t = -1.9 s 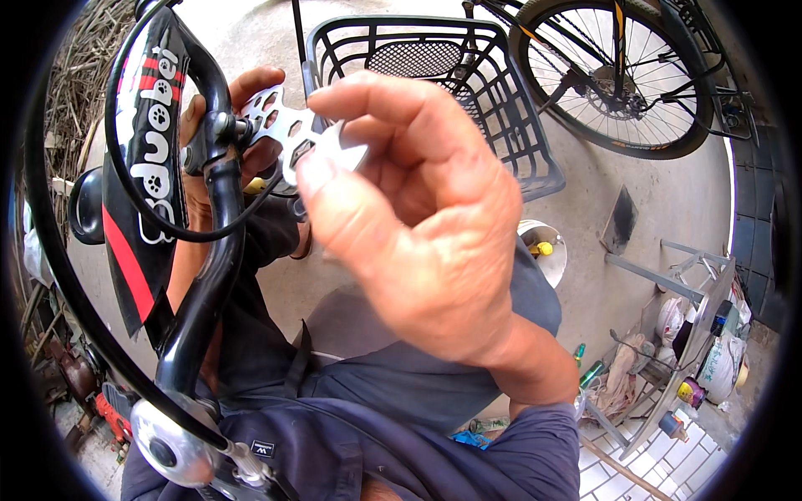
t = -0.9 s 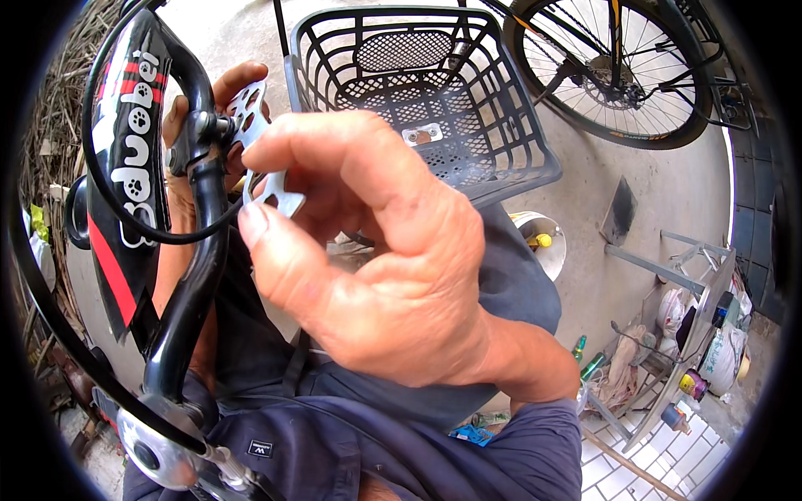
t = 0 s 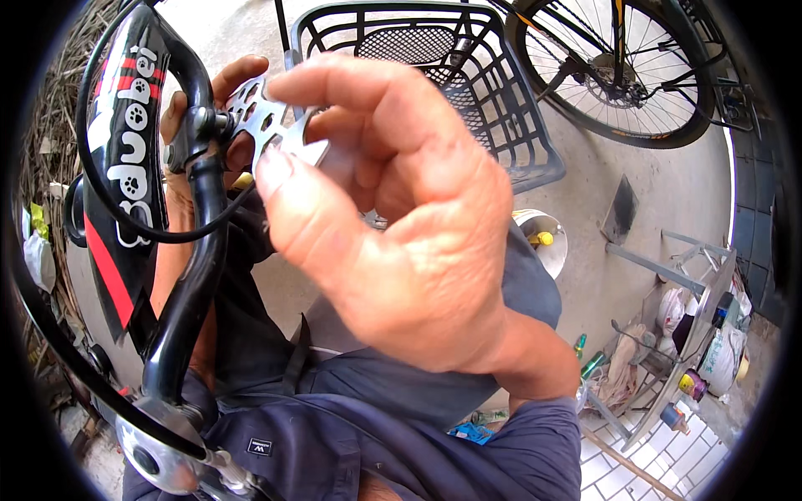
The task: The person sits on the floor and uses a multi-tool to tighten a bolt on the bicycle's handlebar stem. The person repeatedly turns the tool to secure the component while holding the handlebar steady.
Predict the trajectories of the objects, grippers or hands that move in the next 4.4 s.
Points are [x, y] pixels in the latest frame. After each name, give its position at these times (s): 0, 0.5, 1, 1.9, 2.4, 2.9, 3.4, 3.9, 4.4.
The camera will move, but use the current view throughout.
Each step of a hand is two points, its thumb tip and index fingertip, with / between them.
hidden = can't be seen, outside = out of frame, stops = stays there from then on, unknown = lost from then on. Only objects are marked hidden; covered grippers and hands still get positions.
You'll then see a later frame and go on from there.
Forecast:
flat silver multi-hole wrench: [268, 125] [251, 170] [264, 113] [258, 131] [251, 145] [255, 137] [252, 144] [263, 131] [258, 153]
left hand: [153, 88]/[272, 52] [154, 98]/[266, 60] [156, 103]/[260, 61] [161, 91]/[262, 61] [156, 98]/[263, 65] [147, 106]/[263, 61] [176, 88]/[266, 65] [167, 97]/[267, 67] [167, 98]/[258, 64]
right hand: [273, 176]/[291, 100] [259, 272]/[257, 176] [264, 164]/[285, 105] [268, 194]/[277, 142] [263, 225]/[269, 164] [263, 216]/[270, 156] [274, 197]/[283, 160] [286, 199]/[289, 166] [276, 237]/[279, 156]

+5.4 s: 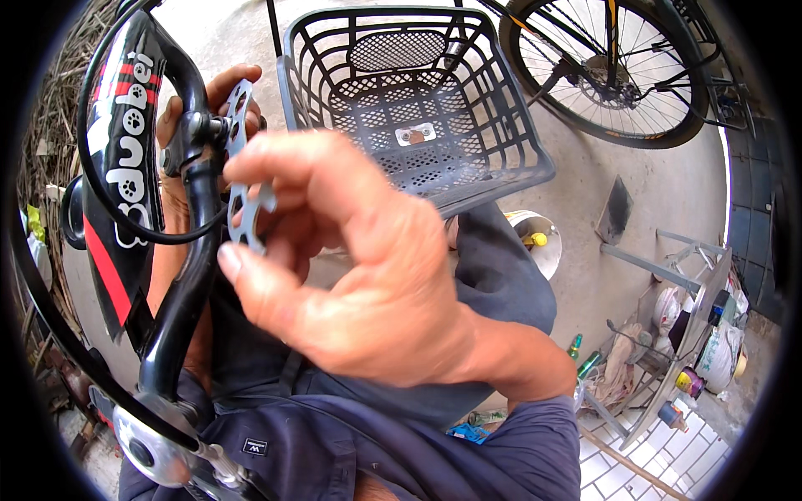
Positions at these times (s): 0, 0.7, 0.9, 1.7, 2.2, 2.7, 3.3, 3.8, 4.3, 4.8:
flat silver multi-hole wrench: [241, 163] [253, 132] [263, 156] [238, 146] [248, 143] [236, 156] [251, 136] [247, 167] [261, 132] [243, 176]
left hand: [152, 101]/[255, 67] [138, 108]/[252, 61] [159, 98]/[257, 65] [143, 106]/[239, 67] [149, 109]/[242, 71] [142, 114]/[239, 80] [155, 104]/[232, 95] [155, 105]/[253, 73] [159, 98]/[253, 74] [158, 98]/[257, 78]
right hand: [244, 259]/[251, 175] [260, 185]/[274, 134] [261, 244]/[264, 190] [268, 207]/[272, 165] [269, 210]/[273, 169] [244, 224]/[259, 129] [274, 171]/[300, 79] [257, 248]/[278, 124] [274, 185]/[313, 68] [260, 261]/[270, 126]

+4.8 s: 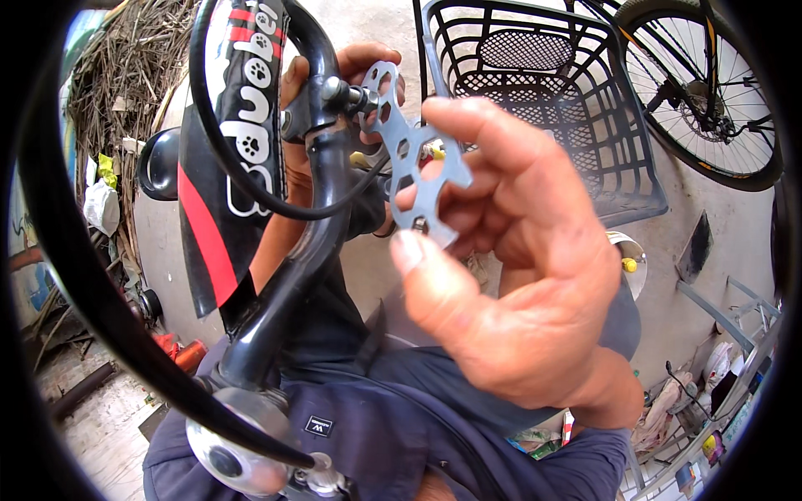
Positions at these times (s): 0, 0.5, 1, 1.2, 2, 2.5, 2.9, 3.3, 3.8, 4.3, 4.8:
flat silver multi-hole wrench: [406, 150] [445, 93] [406, 156] [416, 138] [426, 129] [437, 94] [434, 86] [432, 96] [414, 104] [400, 136] [423, 99]
left hand: [280, 55]/[392, 53] [280, 60]/[383, 57] [278, 60]/[388, 55] [275, 61]/[387, 54] [271, 60]/[384, 51] [257, 60]/[371, 45] [279, 75]/[363, 67] [286, 74]/[366, 68] [264, 82]/[353, 73] [272, 75]/[358, 69] [275, 76]/[357, 65]
right hand: [411, 245]/[441, 103] [510, 99]/[499, 29] [420, 244]/[447, 117] [442, 216]/[466, 97] [469, 170]/[483, 73] [506, 93]/[488, 32] [499, 91]/[481, 53] [502, 101]/[485, 59] [455, 127]/[458, 75] [421, 210]/[435, 111] [468, 112]/[465, 70]

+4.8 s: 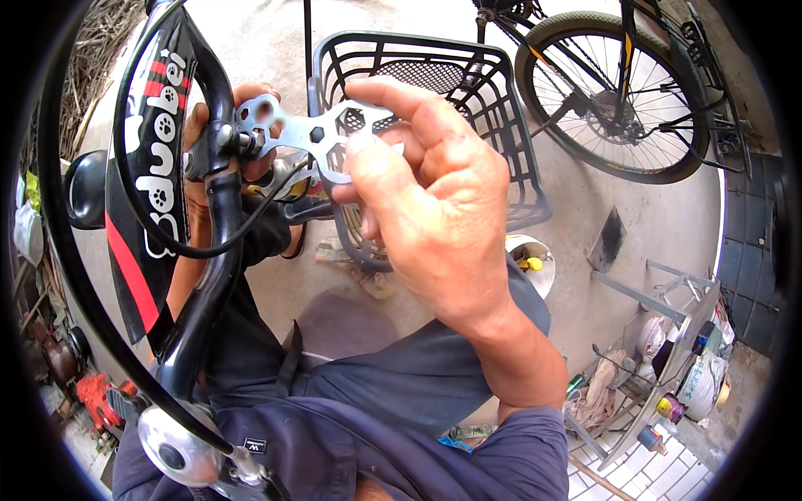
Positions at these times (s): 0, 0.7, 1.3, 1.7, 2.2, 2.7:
flat silver multi-hole wrench: [316, 134] [298, 173] [311, 137] [291, 163] [310, 136] [315, 166]
left hand: [189, 106]/[264, 93] [183, 109]/[264, 89] [179, 104]/[265, 90] [177, 108]/[262, 86] [171, 106]/[261, 91] [181, 106]/[269, 83]
right hand: [355, 146]/[356, 104] [313, 213]/[314, 149] [339, 149]/[335, 111] [315, 191]/[310, 144] [344, 142]/[339, 104] [323, 201]/[323, 144]

